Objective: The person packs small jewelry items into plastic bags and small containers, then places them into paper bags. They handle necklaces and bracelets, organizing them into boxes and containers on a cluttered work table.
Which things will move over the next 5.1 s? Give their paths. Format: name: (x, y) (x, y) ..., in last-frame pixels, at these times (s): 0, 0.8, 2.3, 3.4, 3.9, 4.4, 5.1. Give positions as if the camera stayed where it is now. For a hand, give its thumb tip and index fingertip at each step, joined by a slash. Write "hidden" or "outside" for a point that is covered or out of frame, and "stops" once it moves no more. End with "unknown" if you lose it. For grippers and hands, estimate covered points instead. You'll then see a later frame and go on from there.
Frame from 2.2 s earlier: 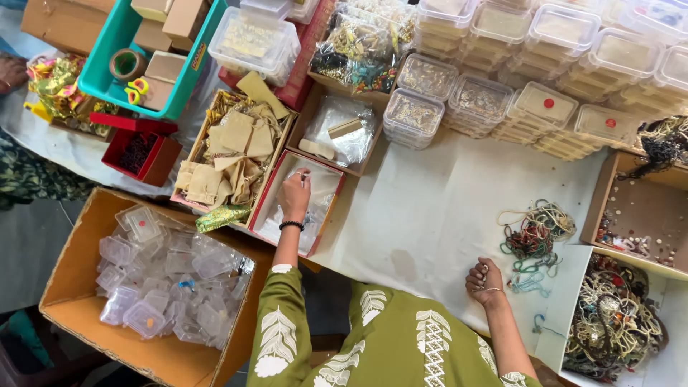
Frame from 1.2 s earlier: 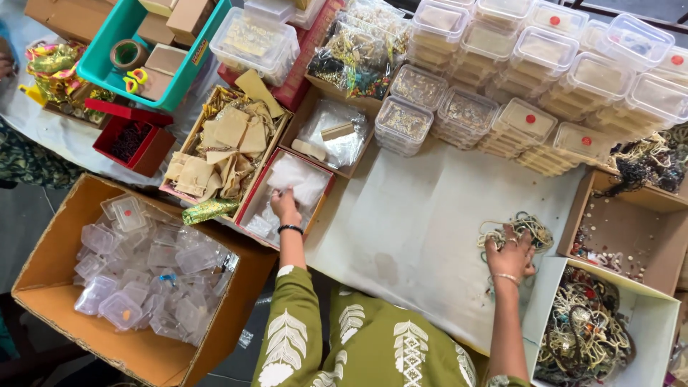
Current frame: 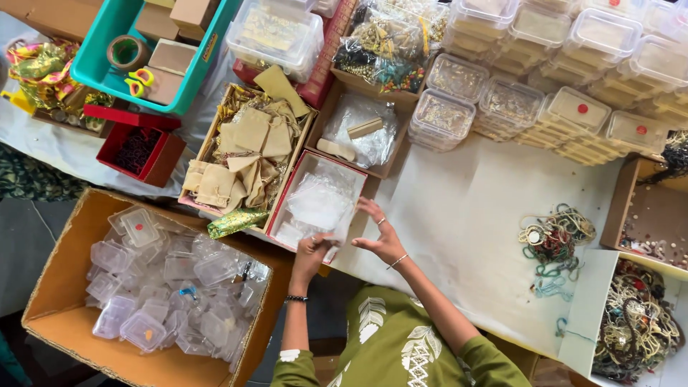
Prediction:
stack of clear zip bags: (335, 228) (362, 189) (433, 241) (414, 239) (418, 238) (428, 242) (426, 238)
left hand: (327, 239)/(333, 231) (307, 207)/(293, 209) (341, 211)/(333, 192) (402, 218)/(398, 214) (405, 220)/(400, 209) (328, 226)/(325, 192) (370, 235)/(375, 232)
right hand: (352, 243)/(367, 197) (373, 188)/(369, 182) (434, 240)/(439, 229) (419, 237)/(416, 231) (429, 235)/(421, 228) (433, 241)/(433, 234) (436, 239)/(434, 234)

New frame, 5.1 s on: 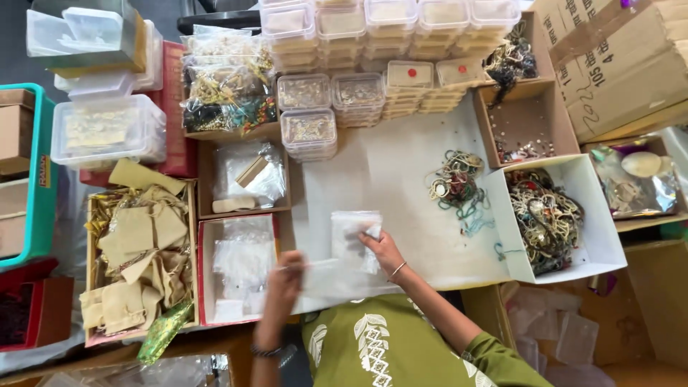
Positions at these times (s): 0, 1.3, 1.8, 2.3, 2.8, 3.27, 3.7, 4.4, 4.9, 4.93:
stack of clear zip bags: (355, 239) (348, 248) (348, 241) (349, 251) (348, 254) (362, 252) (359, 236) (356, 244) (360, 246) (361, 247)
left hand: (301, 267)/(304, 262) (254, 266)/(241, 257) (295, 272)/(300, 269) (342, 245)/(333, 219) (294, 244)/(297, 227) (234, 279)/(232, 265) (208, 261)/(207, 256) (223, 247)/(218, 244) (248, 248)/(235, 234) (246, 247)/(233, 235)
right hand: (362, 235)/(359, 231) (351, 240)/(348, 238) (355, 234)/(350, 231) (357, 238)/(346, 240) (354, 242)/(349, 242) (365, 241)/(360, 240) (363, 227)/(359, 225) (359, 235)/(356, 234) (365, 239)/(361, 238) (365, 239)/(362, 238)

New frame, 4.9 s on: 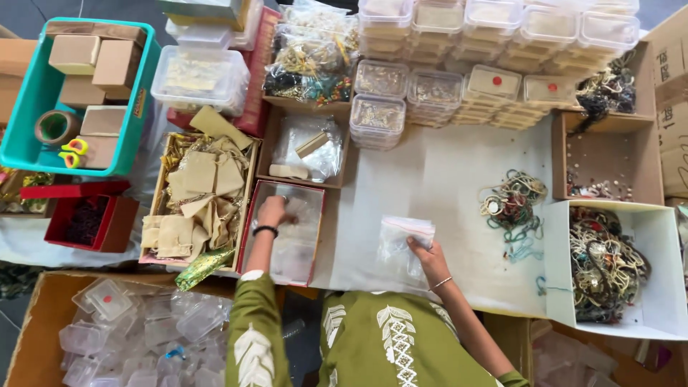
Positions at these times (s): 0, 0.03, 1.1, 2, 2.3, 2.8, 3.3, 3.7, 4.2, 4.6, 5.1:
stack of clear zip bags: (404, 246) (405, 247) (419, 243) (410, 240) (411, 238) (412, 239) (415, 241) (409, 237) stops
left hand: (296, 220)/(287, 204) (295, 219)/(285, 205) (279, 217)/(265, 198) (264, 262)/(237, 227) (279, 250)/(283, 257) (288, 238)/(268, 265) (309, 231)/(293, 230) (284, 236)/(285, 238) (283, 238)/(259, 220) (305, 251)/(295, 219) (280, 222)/(278, 209)
right hand: (411, 241)/(407, 238) (412, 241)/(408, 239) (424, 235)/(422, 230) (415, 231)/(412, 227) (414, 232)/(411, 227) (415, 234)/(413, 227) (417, 234)/(414, 229) (411, 232)/(408, 227) stops

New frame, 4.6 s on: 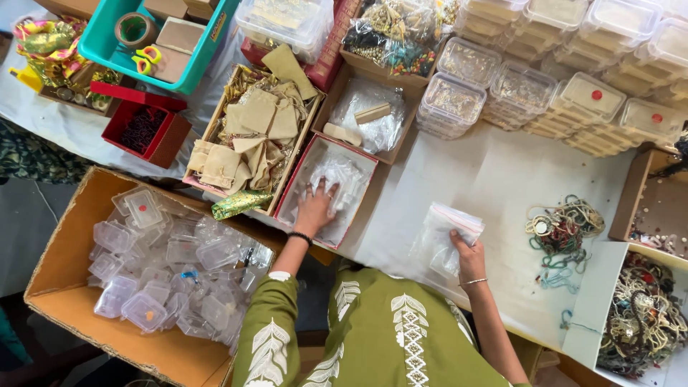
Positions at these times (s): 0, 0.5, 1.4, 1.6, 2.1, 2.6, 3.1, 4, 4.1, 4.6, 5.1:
stack of clear zip bags: (447, 238) (446, 239) (338, 184) (341, 184) (349, 191) (358, 193) (344, 195) (348, 182) (346, 183) (353, 175) (344, 174)
blue-handled scissors: (323, 216) (323, 216) hidden hidden hidden hidden (334, 238) (316, 134) (315, 115) (359, 133) (359, 133)
left hand: (336, 215)/(336, 181) (321, 180)/(322, 166) (331, 226)/(329, 215) (328, 225)/(326, 217) (359, 235)/(341, 215) (356, 235)/(354, 225) (326, 238)/(337, 230) (307, 121)/(325, 113) (303, 103)/(316, 93) (320, 159)/(318, 152) (306, 158)/(302, 154)
right hand: (453, 232)/(451, 226) (450, 233)/(448, 227) (336, 177)/(333, 163) (335, 187)/(332, 164) (347, 188)/(351, 165) (369, 193)/(369, 168) (338, 201)/(342, 172) (349, 195)/(346, 193) (349, 194)/(346, 193) (347, 194)/(345, 192) (435, 236)/(431, 229)

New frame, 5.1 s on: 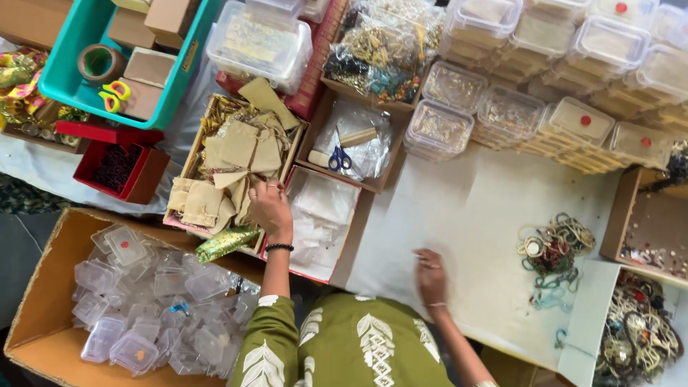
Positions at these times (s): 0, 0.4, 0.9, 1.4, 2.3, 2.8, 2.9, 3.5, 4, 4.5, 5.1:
small clear plastic pouch: hidden (316, 231) (386, 248) (437, 256) hidden hidden hidden hidden hidden hidden hidden
small clear plastic pouch: hidden hidden hidden hidden (302, 237) (406, 272) (415, 276) (435, 271) (464, 289) (469, 284) (462, 291)
left hand: (284, 191)/(280, 188) (314, 237)/(310, 225) (383, 241)/(386, 239) (438, 267)/(430, 244) (306, 230)/(303, 231) (397, 276)/(398, 273) (409, 280)/(406, 270) (414, 275)/(410, 270) (462, 290)/(461, 285) (468, 307)/(488, 273) (459, 305)/(487, 286)
right hand: (421, 261)/(417, 253) (516, 309)/(512, 303) (441, 269)/(436, 251) (453, 265)/(448, 262) (467, 279)/(462, 269) (420, 285)/(413, 265) (423, 285)/(421, 277) (444, 280)/(444, 279) (464, 297)/(468, 294) (459, 284)/(462, 281) (456, 289)/(455, 288)

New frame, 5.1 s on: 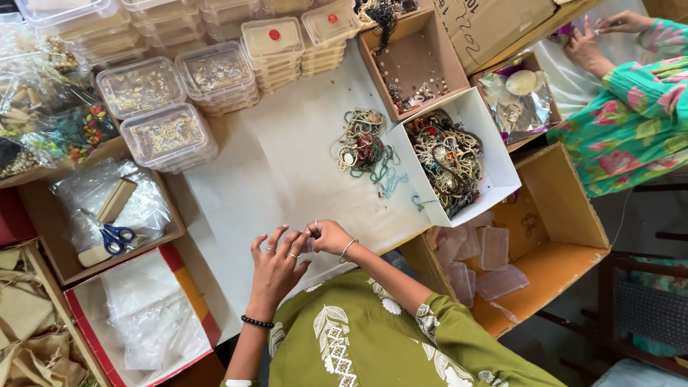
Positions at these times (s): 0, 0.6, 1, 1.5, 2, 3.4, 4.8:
small clear plastic pouch: (306, 245) (283, 262) (281, 263) (277, 268) (275, 262) (291, 194) (272, 235)
teal bead necklace: (392, 182) (383, 184) (363, 165) (290, 172) (293, 177) (293, 170) (289, 186)
left hand: (307, 262)/(306, 232) (291, 272)/(276, 250) (291, 271)/(272, 252) (288, 273)/(267, 256) (287, 268)/(266, 252) (299, 221)/(296, 199) (288, 242)/(265, 224)
right hand: (308, 242)/(307, 243) (386, 187)/(383, 183) (354, 158)/(352, 156) (311, 203)/(308, 199) (299, 185)/(295, 184) (287, 150)/(287, 139) (297, 188)/(281, 188)

